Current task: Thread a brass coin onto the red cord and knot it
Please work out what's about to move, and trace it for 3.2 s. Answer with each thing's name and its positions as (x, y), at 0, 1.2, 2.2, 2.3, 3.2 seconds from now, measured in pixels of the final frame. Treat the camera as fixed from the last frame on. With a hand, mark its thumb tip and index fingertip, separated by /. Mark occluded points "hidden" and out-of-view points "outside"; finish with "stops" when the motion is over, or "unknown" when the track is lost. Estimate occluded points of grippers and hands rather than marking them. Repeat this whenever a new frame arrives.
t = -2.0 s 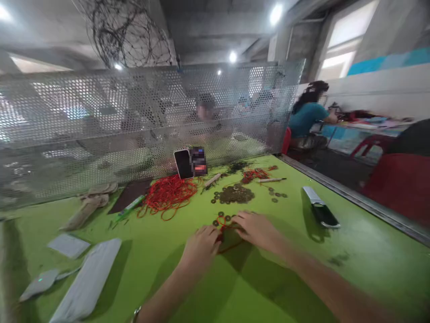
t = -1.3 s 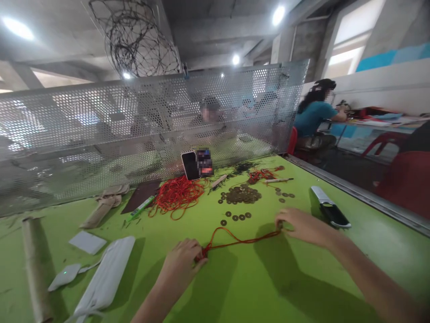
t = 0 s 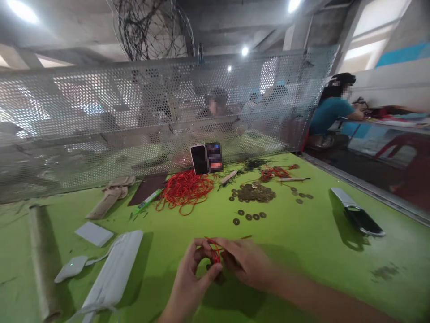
red cord with knotted brass coins: (216, 257) (218, 258) (221, 261) (225, 266) (230, 277)
left hand: (220, 263)/(211, 254) (219, 262)/(220, 263) (215, 271)/(219, 273) (219, 277)/(223, 280) (224, 284)/(229, 285)
right hand: (225, 257)/(212, 241) (222, 258)/(218, 259) (251, 224)/(250, 238) (250, 220)/(249, 235) (237, 238)/(234, 236)

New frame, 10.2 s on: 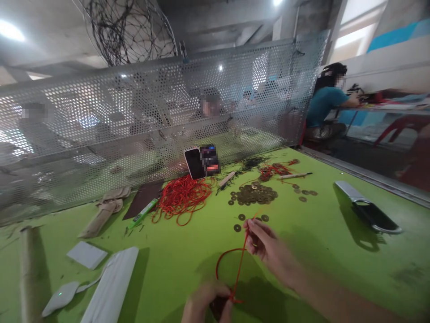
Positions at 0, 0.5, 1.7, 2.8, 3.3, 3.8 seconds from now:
red cord with knotted brass coins: (232, 293) (215, 276) (210, 271) (225, 278) (220, 281) (221, 278)
right hand: (249, 224)/(243, 229) (237, 249)/(239, 220) (231, 299)/(239, 312) (225, 277)/(227, 283) (223, 282)/(220, 283) (227, 273)/(229, 278)

